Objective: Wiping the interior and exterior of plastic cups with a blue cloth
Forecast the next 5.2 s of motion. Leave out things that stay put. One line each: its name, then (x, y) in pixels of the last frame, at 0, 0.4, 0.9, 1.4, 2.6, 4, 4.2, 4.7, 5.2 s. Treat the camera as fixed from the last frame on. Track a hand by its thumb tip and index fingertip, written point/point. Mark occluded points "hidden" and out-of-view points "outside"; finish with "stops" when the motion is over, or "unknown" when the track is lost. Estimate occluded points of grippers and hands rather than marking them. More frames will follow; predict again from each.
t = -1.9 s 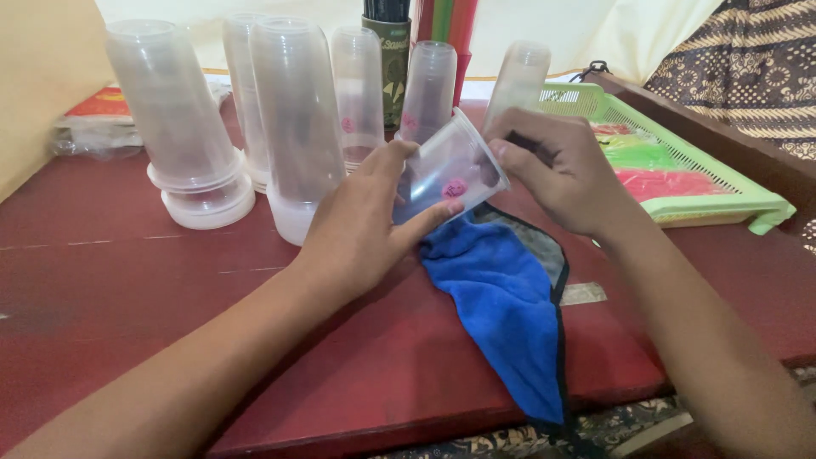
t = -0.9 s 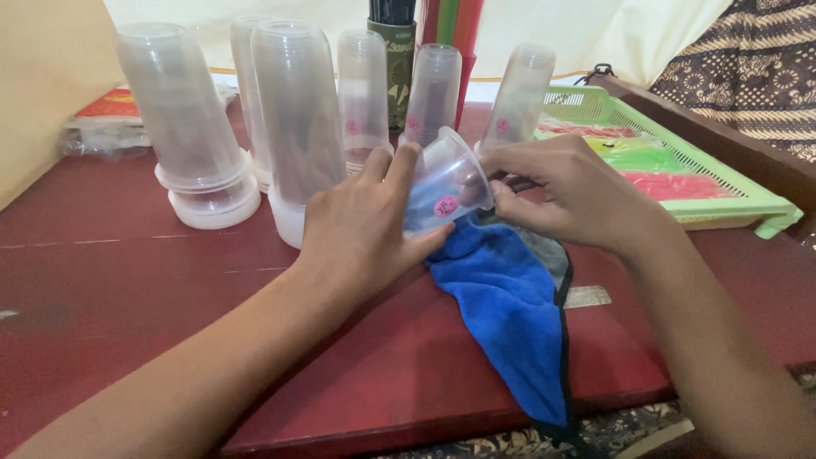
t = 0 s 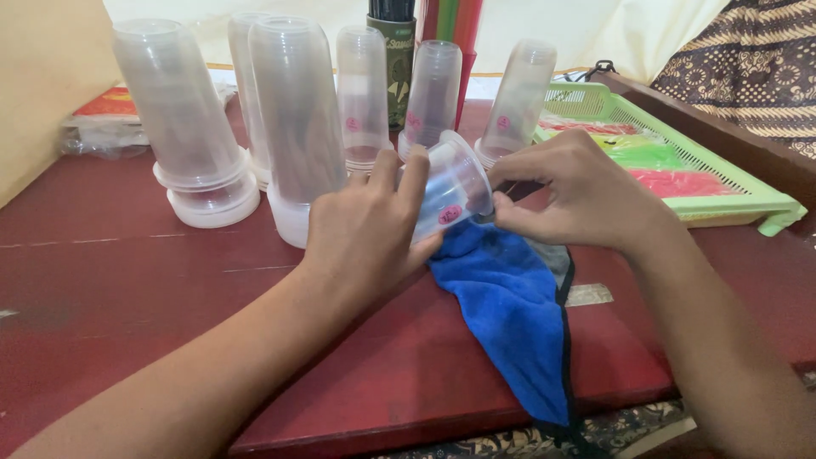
clear plastic cup with pink sticker: (437, 191) (441, 179) (445, 165) (432, 162) (432, 166) (438, 175) (431, 179) (425, 171) (440, 189)
left hand: (445, 229)/(414, 157) (434, 223)/(412, 128) (457, 189)/(413, 119) (446, 198)/(396, 123) (445, 210)/(397, 143) (455, 219)/(405, 158) (451, 232)/(400, 163) (438, 214)/(395, 151) (424, 226)/(403, 147)
right hand: (493, 198)/(492, 203) (500, 187)/(491, 202) (504, 176)/(492, 189) (493, 169)/(473, 168) (485, 149)/(474, 171) (486, 145)/(472, 169) (481, 159)/(462, 180) (463, 152)/(456, 186) (461, 144)/(463, 195)

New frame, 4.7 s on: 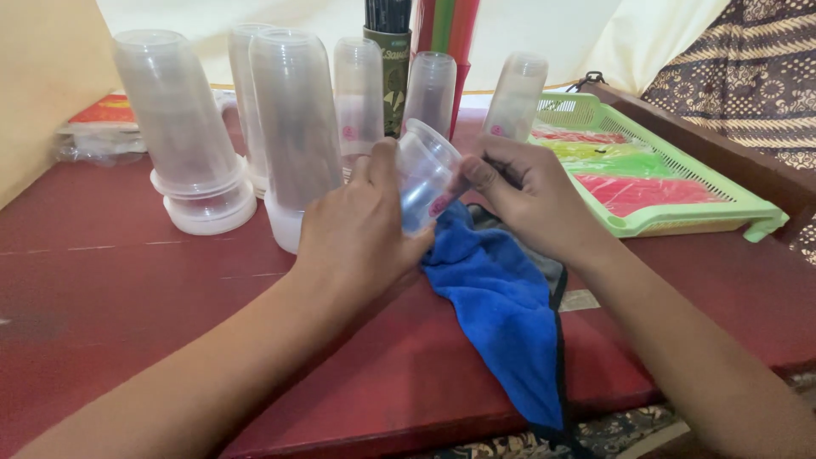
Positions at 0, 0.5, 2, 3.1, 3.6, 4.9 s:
clear plastic cup with pink sticker: (421, 179) (435, 196) (435, 258) (436, 262) (433, 257) (439, 243)
left hand: (433, 221)/(391, 159) (420, 233)/(399, 155) (448, 245)/(447, 252) (480, 242)/(473, 246) (479, 232)/(475, 249) (467, 195)/(471, 225)
right hand: (457, 161)/(451, 193) (456, 153)/(458, 202) (497, 225)/(470, 178) (481, 181)/(464, 184) (480, 175)/(469, 178) (483, 169)/(444, 157)

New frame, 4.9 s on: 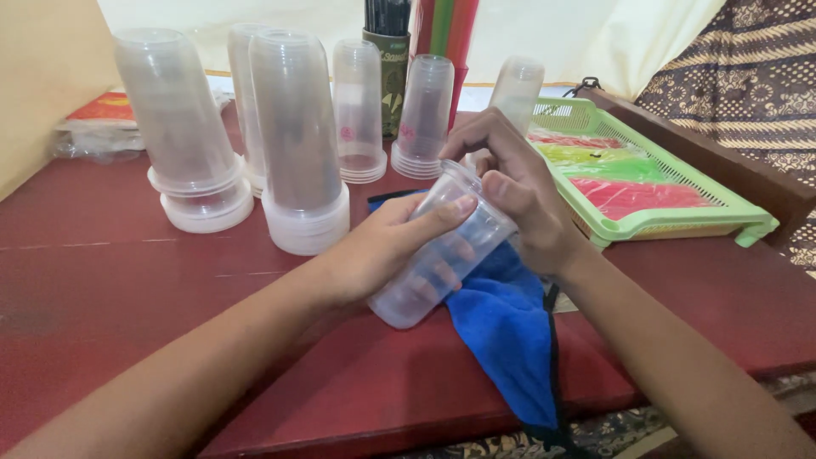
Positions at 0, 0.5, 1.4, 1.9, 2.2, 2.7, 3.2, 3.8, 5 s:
clear plastic cup with pink sticker: (440, 249) (445, 255) (400, 176) (423, 193) (433, 195) (422, 176) (424, 172) (431, 170) (430, 169)
blue cloth with dark trim: (502, 312) (502, 312) (498, 308) (527, 305) (526, 302) (519, 271) (513, 283) (523, 291) (527, 306)
left hand: (468, 200)/(472, 230) (471, 206)/(480, 238) (416, 175)/(389, 131) (406, 201)/(407, 136) (438, 212)/(406, 130) (442, 240)/(368, 124) (439, 215)/(396, 131) (445, 217)/(405, 130) (452, 234)/(392, 131)
right hand: (486, 176)/(446, 163) (478, 191)/(451, 169) (425, 231)/(415, 198) (491, 229)/(450, 195) (460, 217)/(448, 180) (500, 132)/(532, 102) (464, 176)/(449, 134) (485, 162)/(479, 132) (445, 219)/(431, 203)

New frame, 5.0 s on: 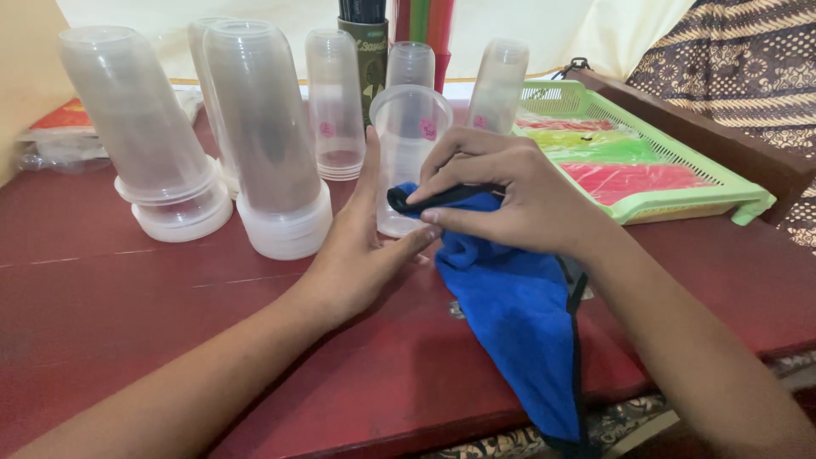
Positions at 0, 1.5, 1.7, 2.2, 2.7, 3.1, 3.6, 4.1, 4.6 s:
clear plastic cup with pink sticker: (407, 162) (414, 171) (410, 165) (421, 167) (411, 171) (416, 172) (415, 169) (425, 175) (413, 195)
blue cloth with dark trim: (515, 300) (519, 308) (516, 307) (511, 270) (508, 279) (513, 303) (510, 286) (508, 267) (514, 293)
left hand: (434, 230)/(365, 124) (441, 241)/(386, 135) (427, 245)/(384, 135) (432, 241)/(405, 129) (430, 242)/(396, 130) (434, 246)/(382, 122) (429, 241)/(394, 129) (433, 254)/(407, 134) (437, 260)/(407, 156)
right hand: (422, 215)/(407, 199) (428, 238)/(405, 220) (430, 238)/(409, 231) (481, 125)/(468, 102) (438, 170)/(425, 149) (426, 232)/(405, 222) (450, 165)/(435, 155) (474, 123)/(456, 106) (434, 194)/(408, 176)

